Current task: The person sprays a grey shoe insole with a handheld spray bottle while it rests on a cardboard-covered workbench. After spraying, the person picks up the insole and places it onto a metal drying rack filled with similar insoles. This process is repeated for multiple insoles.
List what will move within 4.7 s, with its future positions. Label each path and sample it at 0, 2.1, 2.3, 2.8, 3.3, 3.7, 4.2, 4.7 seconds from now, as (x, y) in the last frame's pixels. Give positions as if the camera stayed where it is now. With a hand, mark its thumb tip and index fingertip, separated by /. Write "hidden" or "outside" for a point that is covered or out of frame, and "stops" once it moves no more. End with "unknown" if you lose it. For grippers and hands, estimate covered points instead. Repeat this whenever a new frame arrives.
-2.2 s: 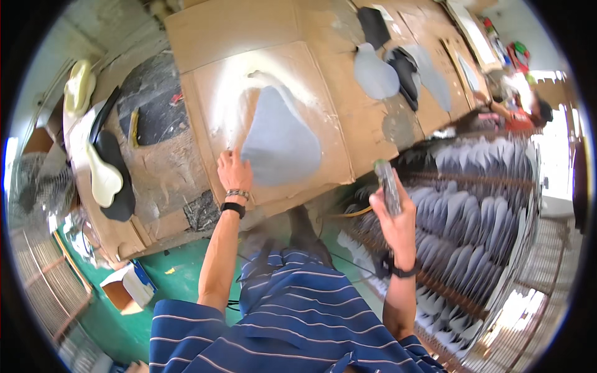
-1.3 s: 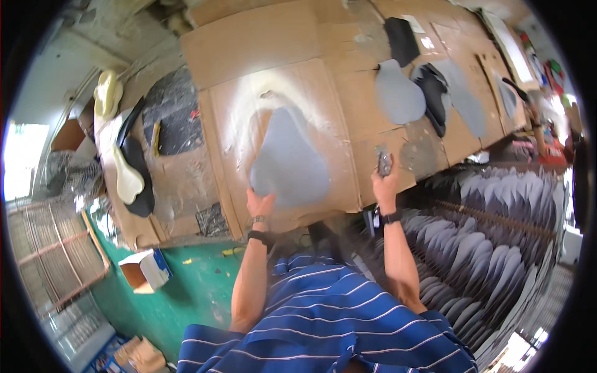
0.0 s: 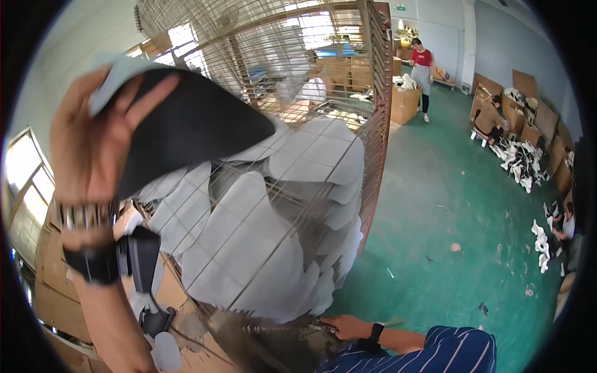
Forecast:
metal spray gun: (322, 326) outside outside outside outside outside outside outside
left hand: (99, 73)/(99, 79) outside outside outside outside outside outside outside
right hand: (338, 333)/(320, 319) outside outside outside outside outside outside outside

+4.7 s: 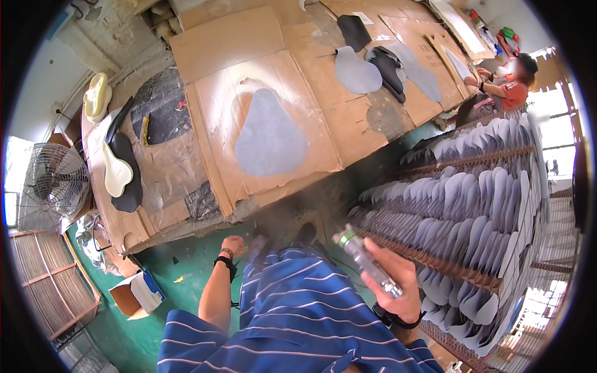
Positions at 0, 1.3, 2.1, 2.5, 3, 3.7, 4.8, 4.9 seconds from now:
metal spray gun: (368, 261) (384, 267) (353, 260) (351, 252) (348, 257) (332, 214) (276, 184) (277, 185)
grey insole with black underside: (271, 138) (271, 138) (275, 131) (274, 134) (274, 136) (296, 127) (284, 35) (284, 36)
left hand: (240, 239)/(243, 239) (244, 200)/(243, 198) (254, 137)/(243, 128) (252, 140)/(245, 128) (242, 159)/(231, 145) (266, 140)/(266, 136) (269, 49)/(281, 38) (265, 49)/(278, 37)
right hand: (367, 272)/(372, 239) (382, 281)/(389, 247) (346, 273)/(358, 244) (346, 266)/(355, 236) (343, 270)/(353, 243) (328, 227)/(336, 201) (278, 191)/(277, 180) (278, 191)/(278, 180)

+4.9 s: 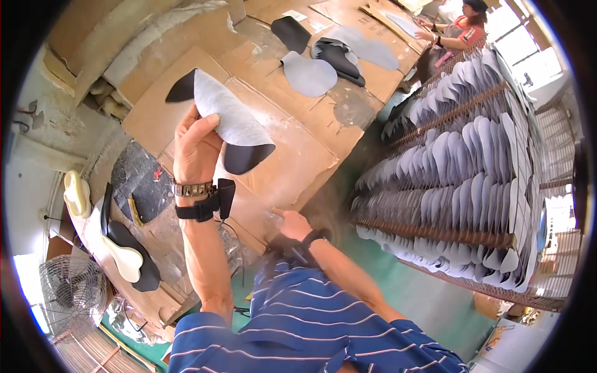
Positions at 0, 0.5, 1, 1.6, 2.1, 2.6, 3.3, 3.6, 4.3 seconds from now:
metal spray gun: (276, 217) (312, 236) (364, 244) (350, 272) (354, 271) (361, 274) (374, 250) (374, 243) (364, 219)
grey insole with black underside: (226, 118) (271, 131) (554, 167) (552, 217) (541, 215) (541, 208) stops
spray-stained cardboard sheet: (250, 154) (250, 154) (250, 154) (250, 154) (250, 154) (250, 154) (230, 143) (218, 143) (218, 148)
left hand: (213, 117)/(220, 96) (240, 143)/(241, 110) (554, 105)/(552, 101) (557, 185)/(556, 184) (537, 181)/(542, 186) (559, 174)/(564, 160) (221, 208)/(205, 215) (216, 208)/(211, 210) (217, 218)/(216, 219)
right hand: (279, 223)/(275, 212) (331, 249)/(323, 228) (378, 264)/(382, 249) (366, 283)/(369, 273) (372, 281)/(374, 274) (373, 271)/(372, 263) (373, 257)/(370, 246) (369, 247)/(367, 238) (363, 229)/(355, 216)

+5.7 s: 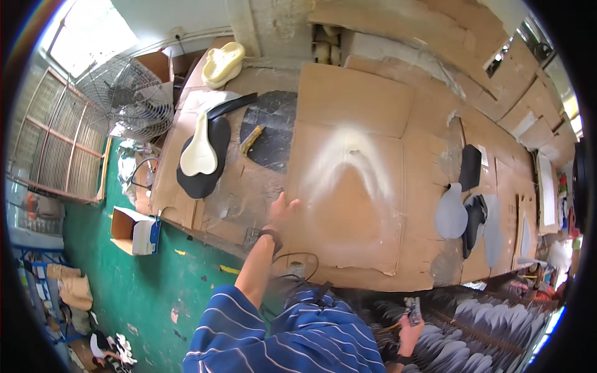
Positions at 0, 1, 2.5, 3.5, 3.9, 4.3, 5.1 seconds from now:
metal spray gun: (412, 311) (426, 246) (416, 247) stops
spray-stained cardboard sheet: (348, 173) (354, 180) hidden (363, 188) stops
left hand: (299, 201)/(288, 193) (296, 207)/(294, 198) (368, 212)/(363, 206) (399, 286)/(403, 280) (384, 278)/(387, 271) (441, 232)/(440, 227) (427, 198)/(416, 209)
right hand: (404, 317)/(410, 308) (430, 248)/(436, 245) (456, 235)/(466, 236) unknown

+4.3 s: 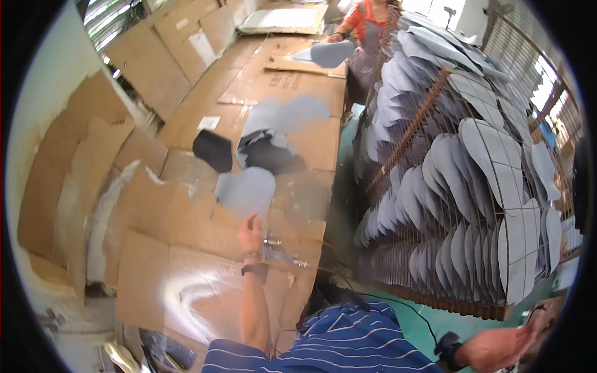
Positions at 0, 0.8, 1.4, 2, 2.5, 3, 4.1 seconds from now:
grey insole with black underside: hidden (300, 118) (307, 125) (305, 125) (313, 113) (434, 239) (429, 287)
left hand: (257, 218)/(254, 215) (229, 218)/(240, 230) (231, 228)/(240, 239) (228, 234)/(237, 244) (227, 216)/(237, 227) (323, 222)/(334, 238) (352, 279)/(394, 269)
right hand: (504, 342)/(534, 309) (297, 180)/(298, 174) (324, 131)/(327, 125) (319, 117)/(319, 111) (316, 118)/(319, 113) (415, 219)/(418, 191) (466, 280)/(476, 264)

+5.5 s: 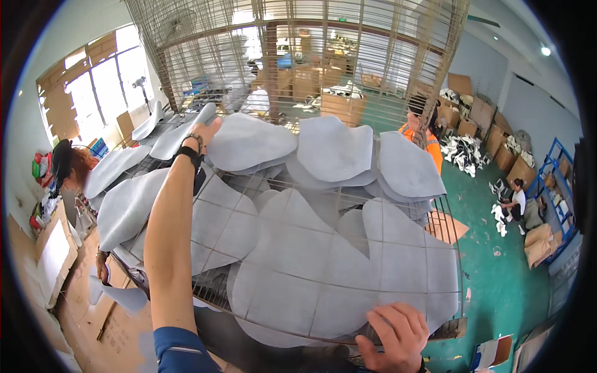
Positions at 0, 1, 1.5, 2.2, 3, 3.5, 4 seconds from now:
grey insole with black underside: (182, 135) hidden hidden (167, 146) stops
grey insole with black underside: hidden (141, 326) (139, 322) (96, 312) (361, 239) (399, 269) (413, 246)
left hand: (219, 120)/(208, 134) (180, 342)/(180, 347) (155, 327)/(152, 328) unknown
right hand: (363, 335)/(375, 314) (357, 316)/(370, 296) (352, 309)/(364, 294) outside/(241, 367) (418, 238)/(402, 240) (491, 206)/(476, 202) (459, 239)/(456, 229)

